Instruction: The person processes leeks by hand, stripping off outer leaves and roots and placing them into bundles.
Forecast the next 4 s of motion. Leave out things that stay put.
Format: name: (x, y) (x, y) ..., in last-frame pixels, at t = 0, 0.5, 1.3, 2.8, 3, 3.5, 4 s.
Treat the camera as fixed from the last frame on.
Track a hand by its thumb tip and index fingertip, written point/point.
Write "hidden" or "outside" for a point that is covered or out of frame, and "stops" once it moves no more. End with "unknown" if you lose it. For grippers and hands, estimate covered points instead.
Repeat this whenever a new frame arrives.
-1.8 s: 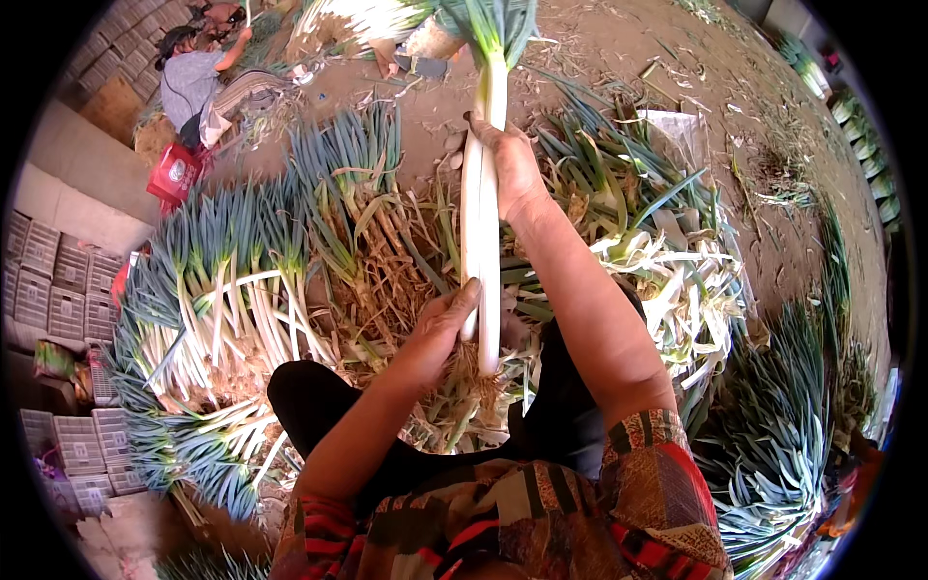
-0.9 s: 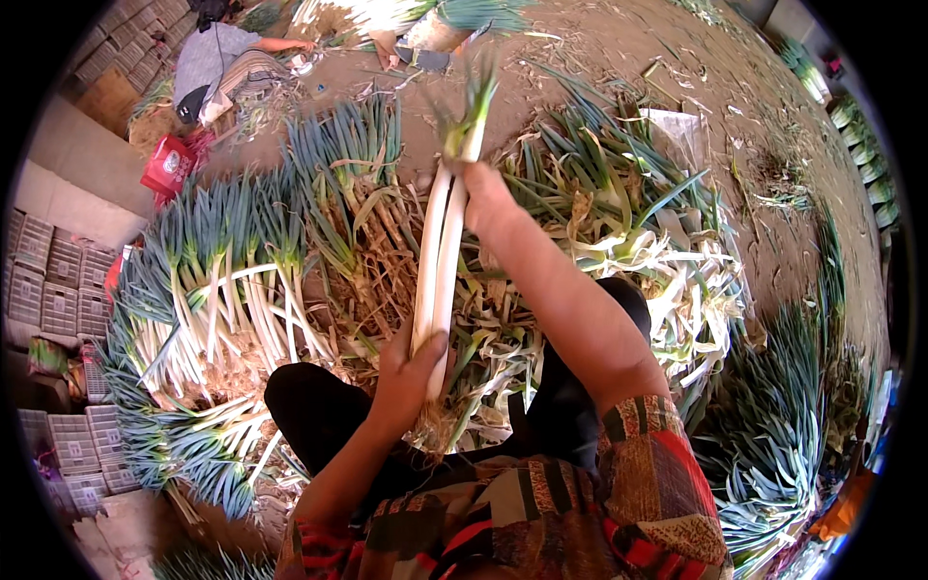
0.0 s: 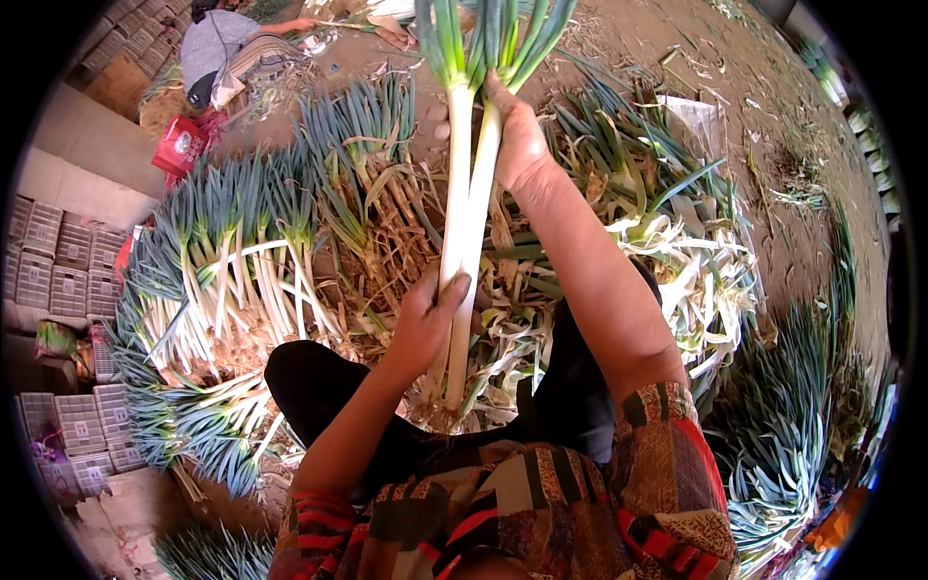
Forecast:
pair of white-stemmed leeks: (468, 188) (507, 191) (503, 191) (510, 204) stops
left hand: (467, 280)/(474, 279) (461, 342)/(448, 322) (439, 295)/(435, 294) (475, 320)/(462, 305) (462, 312)/(444, 298) (426, 285)/(442, 308) (466, 315)/(454, 311)
right hand: (497, 73)/(450, 85) (560, 51)/(525, 53) (558, 69)/(547, 70) (540, 80)/(538, 75) (546, 83)/(551, 79) (553, 82)/(552, 76) (544, 84)/(542, 82)

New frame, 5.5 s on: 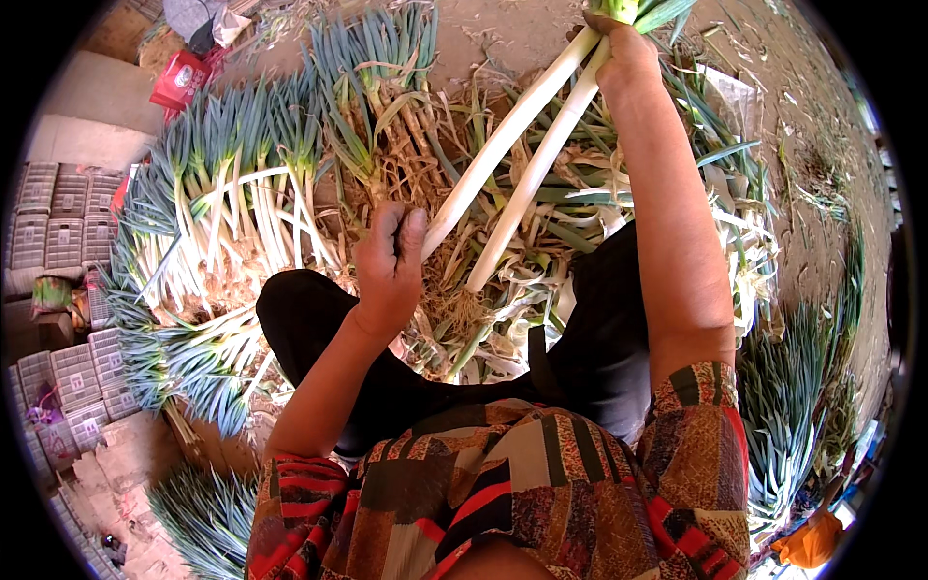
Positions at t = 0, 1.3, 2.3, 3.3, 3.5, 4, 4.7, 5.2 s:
pair of white-stemmed leeks: (538, 128) (528, 133) (529, 134) (502, 124) (502, 120) (513, 115) (508, 124) (504, 135)
left hand: (427, 222)/(415, 224) (451, 232)/(429, 225) (315, 170)/(334, 210) (486, 239)/(485, 256) (472, 222)/(469, 227) (433, 203)/(419, 207) (398, 188)/(399, 192) (451, 174)/(438, 175)
right hand: (589, 15)/(591, 16) (579, 21)/(588, 19) (565, 22)/(573, 16) outside/(529, 2) (527, 8)/(531, 6) (540, 7)/(553, 2) (543, 13)/(553, 10) (513, 26)/(533, 24)

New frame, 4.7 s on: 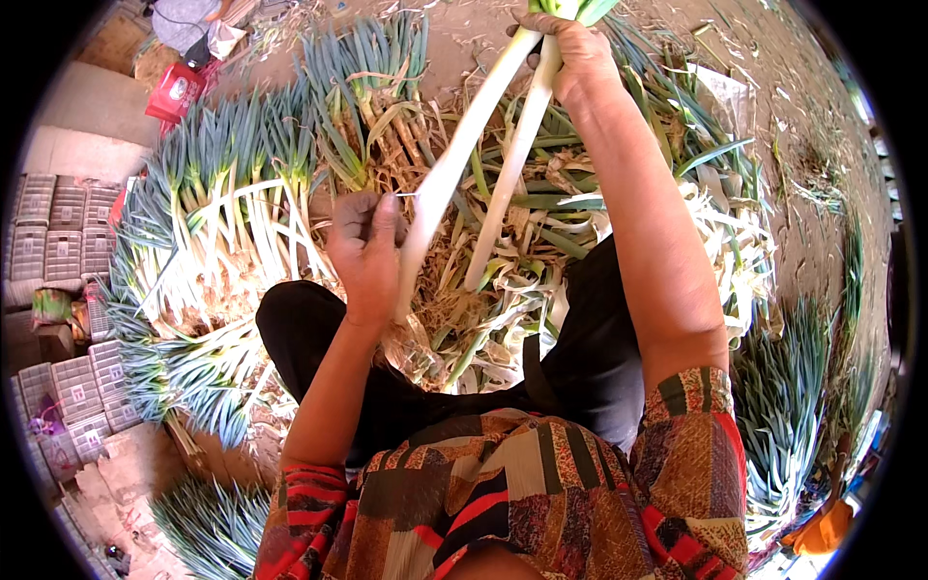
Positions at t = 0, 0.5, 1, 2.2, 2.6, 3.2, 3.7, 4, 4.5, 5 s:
pair of white-stemmed leeks: (494, 133) (492, 145) (493, 156) (491, 175) (498, 177) (493, 177) (492, 175) (487, 176) (459, 154) (477, 167)
thin outer leek leaf strip: hidden hidden hidden hidden hidden (464, 246) (456, 228) (441, 223) (367, 168) (260, 112)
left hand: (387, 202)/(389, 205) (439, 186)/(427, 187) (471, 212)/(454, 216) (496, 254)/(486, 244) (463, 237)/(455, 235) (488, 277)/(474, 273) (448, 242)/(452, 243) (427, 223)/(432, 222) (323, 157)/(345, 183) (179, 153)/(190, 166)
right hand: (527, 19)/(537, 15) (497, 34)/(518, 30) (474, 49)/(492, 40) (485, 45)/(497, 38) (479, 54)/(492, 37) (506, 49)/(522, 31) (515, 43)/(537, 27) (504, 45)/(527, 26) (468, 60)/(500, 33) (418, 83)/(422, 65)

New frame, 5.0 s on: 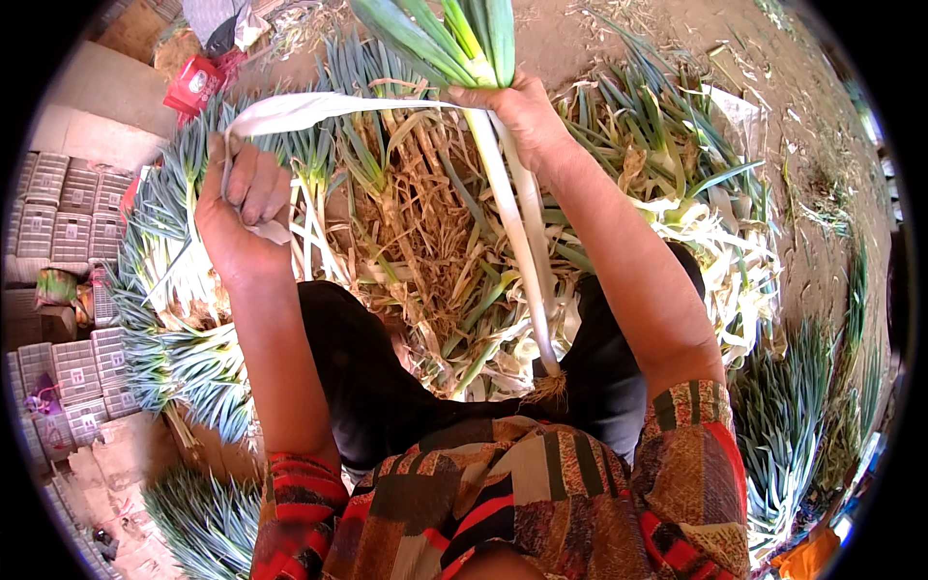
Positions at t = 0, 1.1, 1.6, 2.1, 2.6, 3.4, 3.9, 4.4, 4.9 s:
pair of white-stemmed leeks: (505, 181) (517, 159) (490, 150) (509, 151) (522, 134) (544, 165) (191, 167) (219, 219) (219, 219)
thin outer leek leaf strip: (297, 109) (497, 172) (409, 126) (262, 103) (446, 234) stops
left hand: (215, 140)/(227, 153) (519, 187)/(523, 202) (379, 96)/(402, 97) (220, 105)/(245, 92) (503, 249)/(491, 232) (518, 314)/(511, 320) (207, 226)/(218, 243) (316, 264)/(313, 249) (403, 323)/(408, 303)
right hand: (453, 94)/(457, 78) (519, 45)/(511, 39) (510, 43)/(498, 44) (512, 57)/(501, 57) (553, 34)/(546, 28) (561, 39)/(549, 42) (468, 105)/(456, 100) (452, 143)/(453, 138) (440, 267)/(448, 265)

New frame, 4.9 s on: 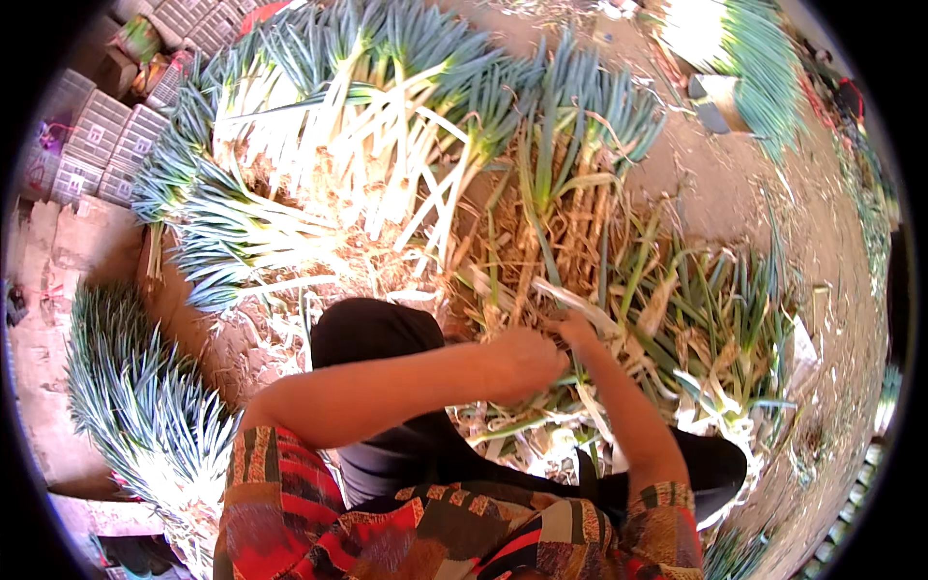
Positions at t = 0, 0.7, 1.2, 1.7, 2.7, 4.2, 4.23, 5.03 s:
leek with brown outer skin: (528, 246) (543, 237) (581, 237) (572, 256) (560, 218) (545, 196) (546, 201) hidden
left hand: (528, 378)/(541, 362) (523, 362)/(528, 343) (554, 226)/(525, 220) (575, 223)/(551, 216) (543, 146)/(534, 165) (480, 113)/(519, 122) (484, 117)/(522, 125) (569, 181)/(568, 191)
right hand: (545, 322)/(547, 323) (531, 280)/(535, 281) (559, 348)/(566, 341) (586, 363)/(568, 360) (560, 376)/(579, 338) (610, 363)/(603, 331) (599, 362)/(595, 330) (776, 379)/(786, 378)

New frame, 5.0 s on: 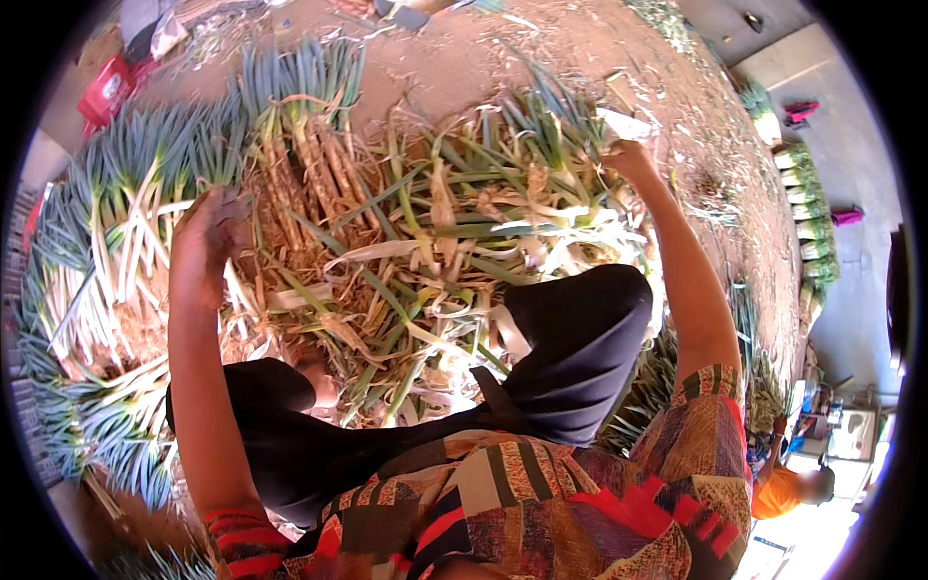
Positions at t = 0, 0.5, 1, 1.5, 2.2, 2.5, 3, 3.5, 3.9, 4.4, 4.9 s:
bunch of green leaf trimmings: (447, 196) (447, 196) (491, 181) (598, 218) (545, 176) (545, 176) (545, 176) hidden hidden hidden hidden
clump of pale peelings and leaves: (413, 326) (413, 326) (413, 326) (413, 326) (413, 326) (424, 337) (449, 301) (617, 246) (572, 257) stops
left hand: (217, 184)/(234, 188) (250, 209)/(256, 221) (304, 230)/(302, 233) (344, 240)/(336, 239) (368, 327)/(348, 313) (428, 384)/(390, 366) (458, 326)/(443, 318) (623, 248)/(619, 217) (478, 299)/(476, 284) (370, 326)/(366, 319) (326, 297)/(298, 275)
right hand: (598, 162)/(610, 155) (365, 208)/(382, 191) (494, 228)/(497, 230) (672, 250)/(668, 255) (445, 190)/(453, 172) (441, 282)/(439, 254) (502, 269)/(502, 269) (689, 256)/(691, 259) (651, 293)/(651, 297) (659, 197)/(667, 183) (377, 256)/(386, 220)

